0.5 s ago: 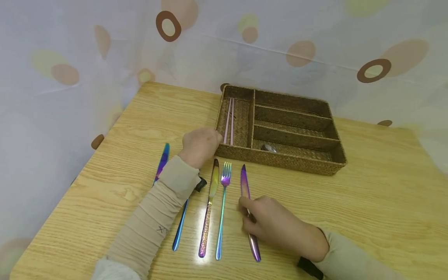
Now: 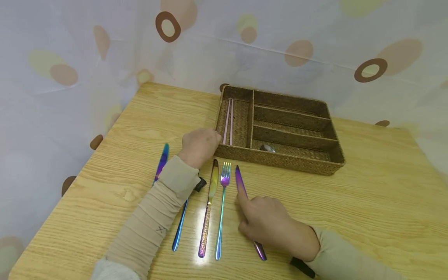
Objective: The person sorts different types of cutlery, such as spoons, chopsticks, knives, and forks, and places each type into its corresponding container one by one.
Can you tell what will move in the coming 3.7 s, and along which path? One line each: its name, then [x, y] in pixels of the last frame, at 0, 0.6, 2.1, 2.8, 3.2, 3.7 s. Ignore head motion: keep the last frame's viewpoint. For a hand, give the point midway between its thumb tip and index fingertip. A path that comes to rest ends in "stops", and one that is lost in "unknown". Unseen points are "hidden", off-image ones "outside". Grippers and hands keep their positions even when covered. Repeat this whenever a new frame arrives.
iridescent knife with smooth handle: [248, 211] [250, 210] [287, 155] [302, 143] [309, 130] [307, 116]
right hand: [247, 205] [252, 209] [293, 159] [305, 144] [314, 130] [308, 119]

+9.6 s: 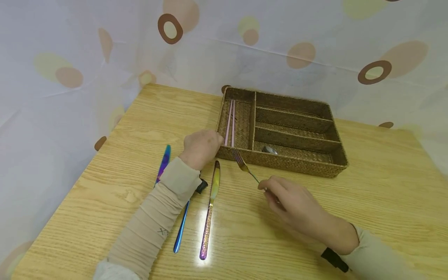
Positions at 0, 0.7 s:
iridescent rainbow fork: [267, 190] [294, 140]
right hand: [265, 188] [297, 143]

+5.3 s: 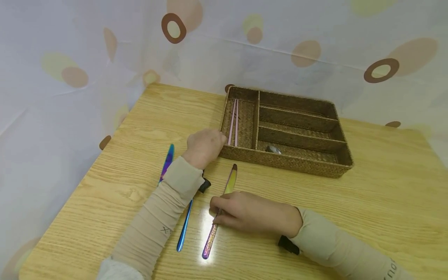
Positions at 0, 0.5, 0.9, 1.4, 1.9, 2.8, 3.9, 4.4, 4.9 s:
iridescent knife with textured handle: [220, 210] [227, 212] [229, 212] [233, 210] [234, 208] [245, 200] [294, 146] [307, 132] [307, 127]
right hand: [221, 214] [223, 213] [226, 211] [233, 207] [234, 207] [246, 206] [299, 150] [311, 135] [310, 128]

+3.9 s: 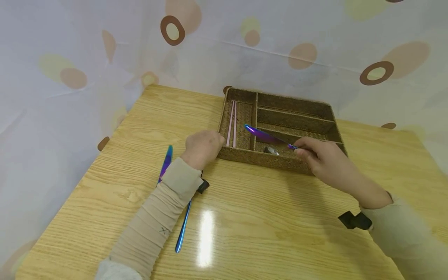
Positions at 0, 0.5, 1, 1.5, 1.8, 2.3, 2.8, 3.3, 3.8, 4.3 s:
iridescent knife with textured handle: [292, 147] [305, 133] [305, 128] hidden hidden hidden hidden hidden hidden hidden
blue metallic fork: [189, 207] [189, 207] [189, 207] [189, 207] [189, 207] [189, 207] [189, 207] [189, 207] [189, 207] [202, 208]
right hand: [296, 151] [308, 136] [308, 130] [299, 131] [298, 130] [297, 132] [292, 136] [258, 178] [205, 216] [207, 214]

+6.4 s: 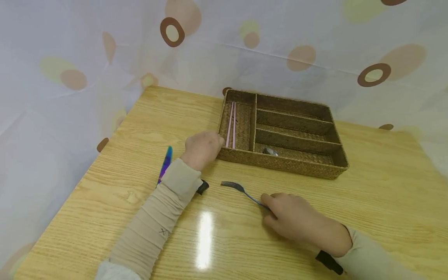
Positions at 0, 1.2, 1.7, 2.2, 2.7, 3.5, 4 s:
blue metallic fork: [267, 208] [309, 127] [305, 109] [299, 112] hidden hidden hidden
left hand: [221, 148] [220, 148] [221, 148] [220, 149] [221, 149] [221, 148] [217, 137]
right hand: [270, 210] [309, 131] [308, 114] [298, 112] [293, 117] [291, 119] [282, 126]

